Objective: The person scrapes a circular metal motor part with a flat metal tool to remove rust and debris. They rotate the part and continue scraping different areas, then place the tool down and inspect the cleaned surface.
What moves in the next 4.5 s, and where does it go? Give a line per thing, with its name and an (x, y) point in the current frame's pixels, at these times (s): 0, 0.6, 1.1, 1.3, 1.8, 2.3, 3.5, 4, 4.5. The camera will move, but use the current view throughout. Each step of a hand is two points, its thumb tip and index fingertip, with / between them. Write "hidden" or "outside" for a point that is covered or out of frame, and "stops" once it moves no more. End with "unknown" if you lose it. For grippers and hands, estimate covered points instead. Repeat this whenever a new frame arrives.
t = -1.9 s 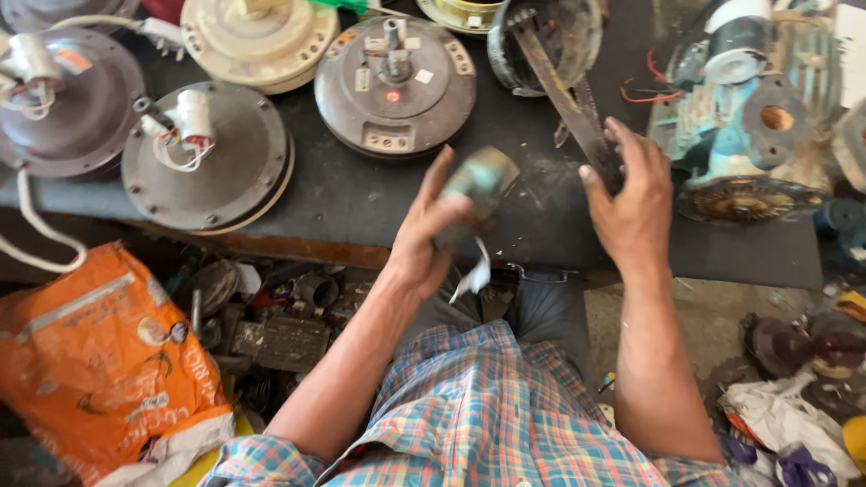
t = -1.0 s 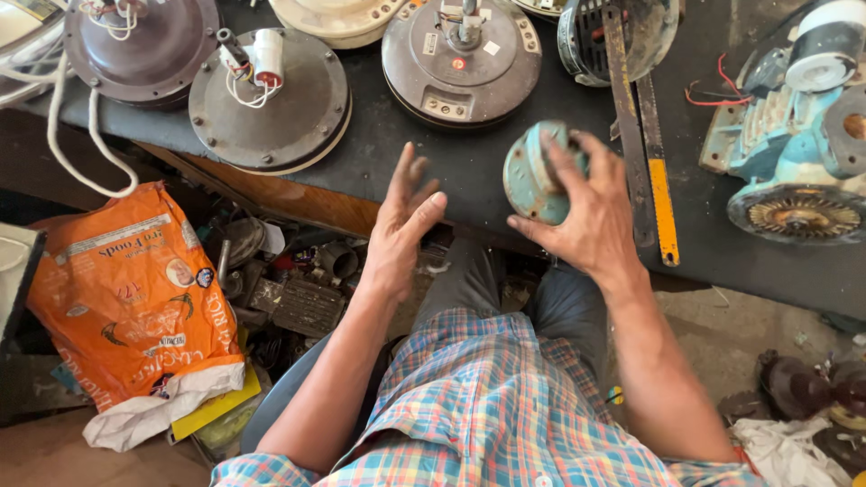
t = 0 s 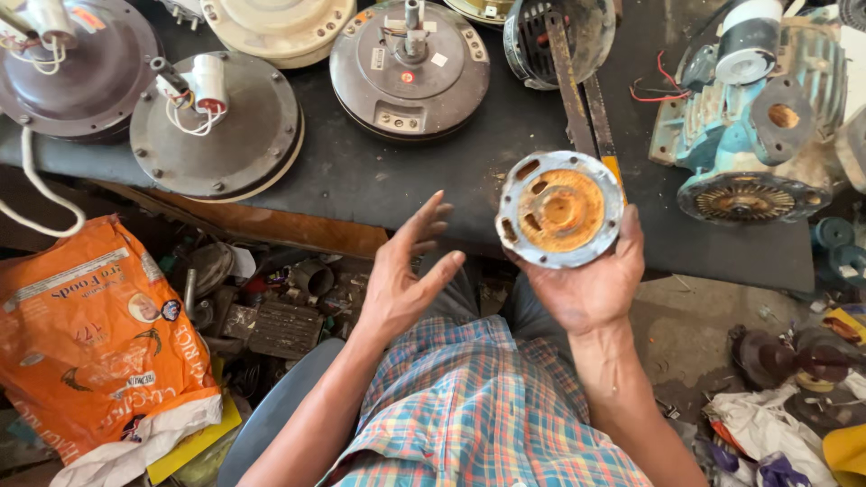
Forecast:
round teal pump cover with rusty inside: (560, 208) (532, 233) (512, 209) (541, 190) (501, 152) (543, 168) (546, 249) hidden hidden
left hand: (463, 255)/(439, 190) (495, 255)/(493, 178) (473, 187)/(471, 112) (457, 228)/(515, 107) (433, 257)/(429, 33) (469, 235)/(484, 93) (510, 272)/(520, 194) (604, 428)/(713, 316) unknown
right hand: (638, 205)/(564, 170) (602, 242)/(548, 201) (572, 218)/(544, 181) (558, 228)/(551, 167) (526, 217)/(511, 174) (559, 192)/(512, 170) (597, 248)/(586, 215) (736, 373)/(693, 363) (672, 388)/(656, 406)

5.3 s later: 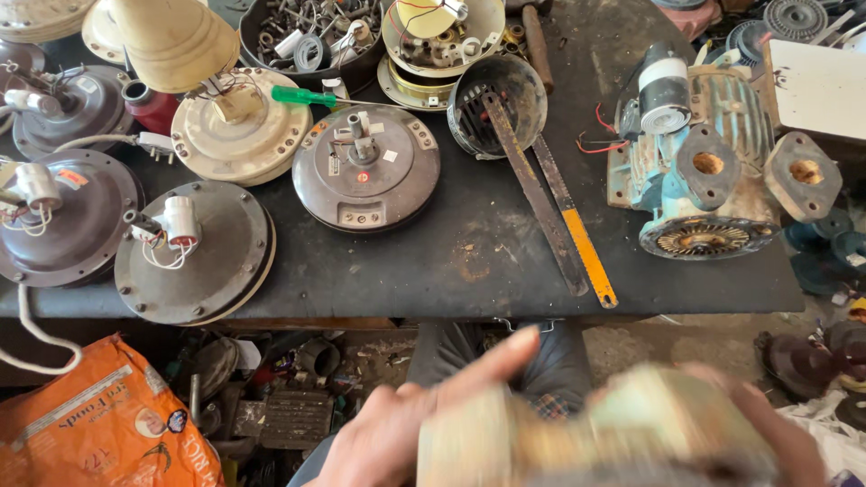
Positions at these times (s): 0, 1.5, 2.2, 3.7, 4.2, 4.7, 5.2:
round teal pump cover with rusty inside: (595, 440) (480, 258) (482, 259) (469, 255) (454, 253) stops
dark flat hacksaw blade: (534, 193) (534, 193) (534, 193) (532, 191) (613, 159) (561, 184) (590, 180)
left hand: (480, 448)/(510, 341) (460, 257)/(435, 226) (446, 211)/(450, 184) (515, 302)/(505, 239) (482, 290)/(485, 247) (486, 292)/(490, 254) (489, 298)/(496, 261)
right hand: (700, 402)/(645, 372) (521, 273)/(525, 244) (521, 273)/(527, 246) (580, 265)/(580, 234) (563, 206)/(553, 210) (512, 173)/(523, 207) (523, 185)/(532, 209)

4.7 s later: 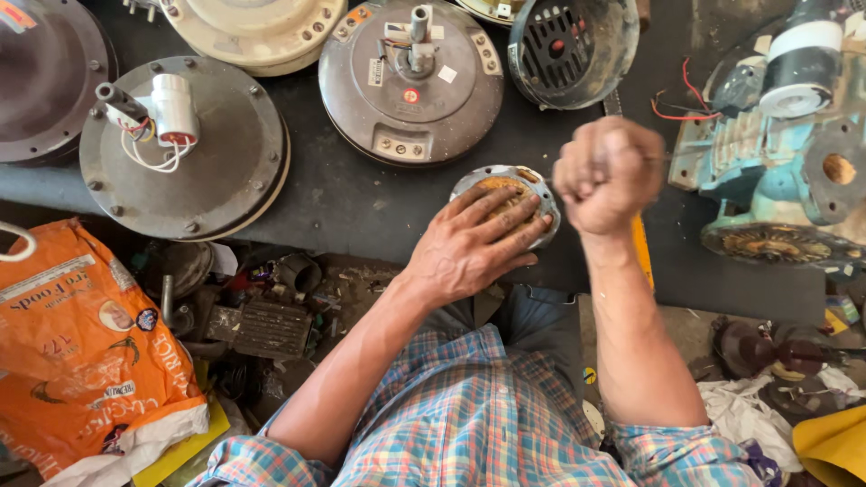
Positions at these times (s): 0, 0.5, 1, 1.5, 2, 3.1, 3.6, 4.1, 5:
dark flat hacksaw blade: (690, 157) (725, 159) (734, 166) (733, 147) (746, 161) (736, 126) (716, 124) (708, 125) (666, 123)
right hand: (613, 127)/(606, 170) (613, 142)/(611, 173) (635, 155)/(628, 183) (632, 158)/(627, 181) (628, 161)/(623, 183) (622, 150)/(623, 173) (615, 140)/(615, 164) (619, 132)/(619, 160) (613, 126)/(617, 154)

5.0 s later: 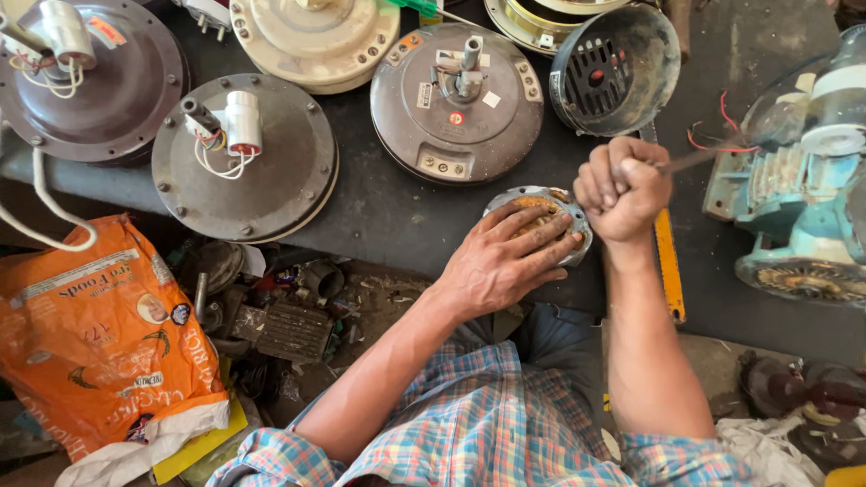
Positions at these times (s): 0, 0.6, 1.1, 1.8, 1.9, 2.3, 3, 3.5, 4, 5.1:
dark flat hacksaw blade: (697, 158) (754, 144) (758, 146) (762, 127) (729, 115) (751, 121) (749, 131) (724, 122) (720, 106) (752, 97)
right hand: (645, 157)/(646, 184) (643, 153)/(644, 179) (643, 150)/(645, 177) (646, 139)/(645, 168) (641, 137)/(641, 165) (633, 140)/(637, 166) (635, 149)/(640, 175) (635, 145)/(637, 170) (633, 141)/(637, 167) (623, 141)/(631, 168)

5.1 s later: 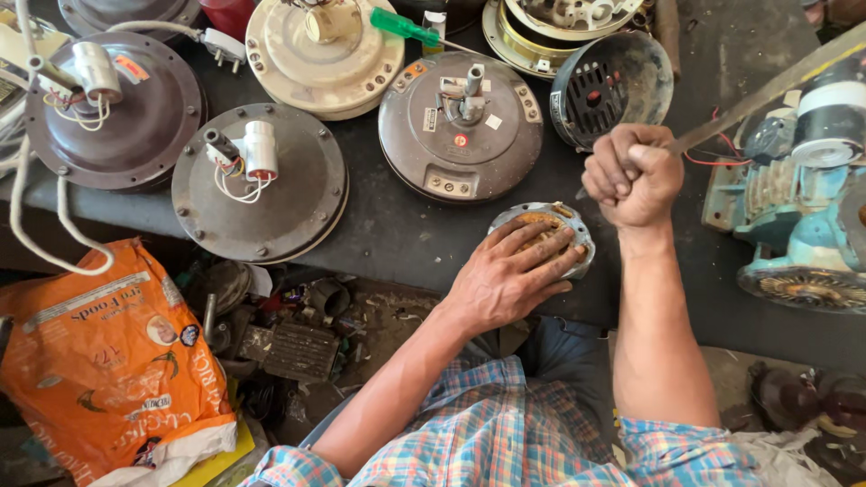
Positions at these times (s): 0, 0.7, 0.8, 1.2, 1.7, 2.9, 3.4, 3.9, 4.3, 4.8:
dark flat hacksaw blade: (741, 108) (745, 120) (701, 101) (720, 112) (708, 108) (710, 101) (721, 97) (738, 104) (716, 93) (777, 203)
right hand: (620, 153)/(628, 178) (620, 154)/(628, 179) (618, 153)/(625, 177) (626, 144)/(631, 169) (624, 150)/(635, 173) (621, 152)/(630, 175) (617, 147)/(627, 169) (615, 154)/(629, 175) (608, 156)/(622, 174) (706, 192)/(695, 221)

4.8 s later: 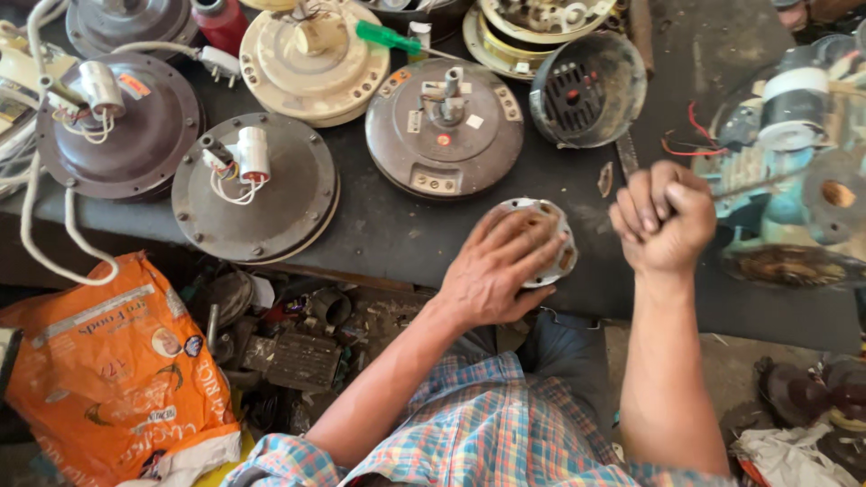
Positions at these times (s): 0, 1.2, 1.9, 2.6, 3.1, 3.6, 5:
dark flat hacksaw blade: (737, 191) (752, 323) (724, 325) (727, 299) (789, 229) (711, 145) (682, 211)
left hand: (550, 289)/(562, 232) (535, 301)/(559, 186) (537, 302)/(561, 187) (550, 268)/(509, 164) (547, 296)/(513, 190) (552, 295)/(498, 190) (556, 295)/(501, 190)
right hand: (671, 185)/(665, 213) (649, 359)/(653, 385) (641, 358)/(649, 380) (631, 342)/(634, 357) (705, 253)/(670, 231) (660, 151)/(610, 180) (575, 193)/(591, 199)

